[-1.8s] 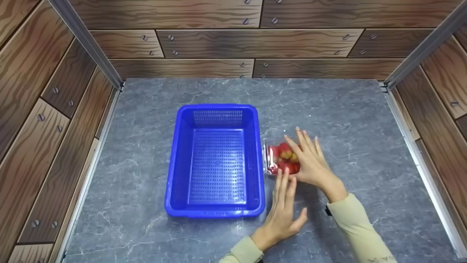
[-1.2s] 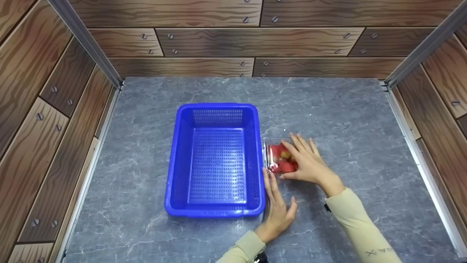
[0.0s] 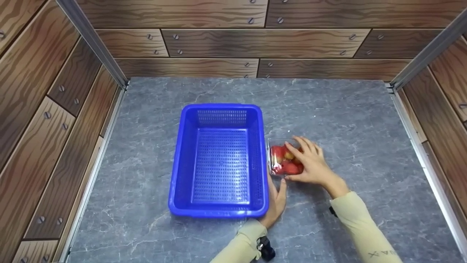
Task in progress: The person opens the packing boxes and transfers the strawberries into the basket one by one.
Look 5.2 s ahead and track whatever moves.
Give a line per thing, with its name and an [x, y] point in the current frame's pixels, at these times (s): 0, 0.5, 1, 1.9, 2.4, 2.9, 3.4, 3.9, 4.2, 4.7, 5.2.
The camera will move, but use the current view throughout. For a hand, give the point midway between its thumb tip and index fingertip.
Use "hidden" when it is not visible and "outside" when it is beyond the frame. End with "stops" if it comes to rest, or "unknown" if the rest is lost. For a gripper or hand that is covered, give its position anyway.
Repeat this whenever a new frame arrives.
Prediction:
right hand: [291, 163] [292, 162] [291, 161] [290, 161] [290, 162] [291, 162] [292, 163] [292, 160] [294, 158] [295, 149] [313, 125]

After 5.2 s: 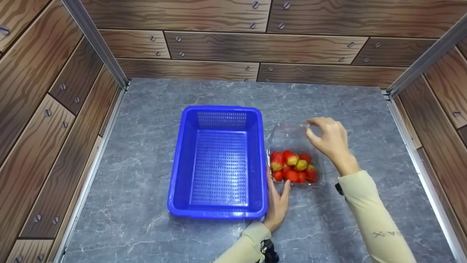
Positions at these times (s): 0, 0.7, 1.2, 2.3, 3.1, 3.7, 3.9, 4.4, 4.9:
left hand: [282, 175] [283, 175] [283, 175] [306, 195] [192, 170] [185, 174] stops
right hand: [312, 129] [327, 129] [319, 140] [317, 144] [304, 154] [293, 164] [294, 163] [294, 162] [293, 156]

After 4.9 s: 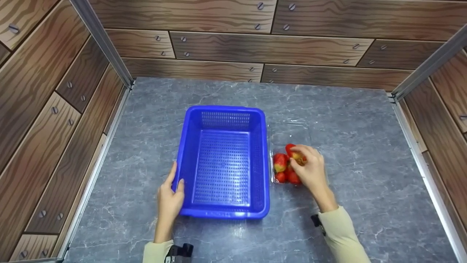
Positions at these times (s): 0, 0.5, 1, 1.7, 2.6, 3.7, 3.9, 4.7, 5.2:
red strawberry with a pale top: [293, 153] [262, 142] [233, 156] [229, 175] [228, 185] stops
right hand: [296, 157] [266, 148] [240, 162] [236, 181] [231, 189] [256, 153] [268, 149] [285, 163] [283, 164]

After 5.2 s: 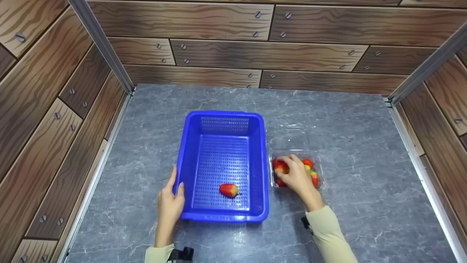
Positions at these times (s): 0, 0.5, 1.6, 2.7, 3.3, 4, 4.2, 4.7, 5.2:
red strawberry with a pale top: [280, 167] [282, 168] [279, 160] [244, 160] [237, 166] [234, 170] [235, 171] stops
right hand: [282, 168] [283, 170] [278, 161] [246, 162] [239, 168] [237, 172] [238, 173] [238, 177] [239, 179]

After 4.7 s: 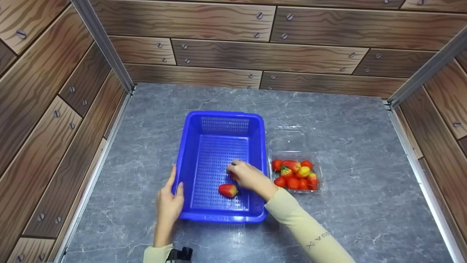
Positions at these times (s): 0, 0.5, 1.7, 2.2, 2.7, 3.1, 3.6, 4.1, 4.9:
right hand: [237, 178] [238, 180] [233, 169] [250, 155] [279, 159] [295, 173] [298, 175] [302, 176] [302, 177]

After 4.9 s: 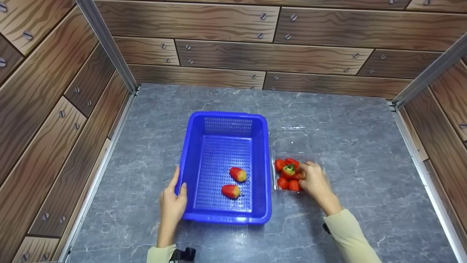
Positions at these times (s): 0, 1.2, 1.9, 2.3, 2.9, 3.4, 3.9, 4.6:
slender red and yellow strawberry: [302, 173] [302, 173] [303, 174] [302, 172] [300, 167] [285, 160] [264, 157] [242, 163]
right hand: [305, 178] [305, 178] [305, 178] [306, 175] [303, 171] [289, 164] [268, 160] [249, 167]

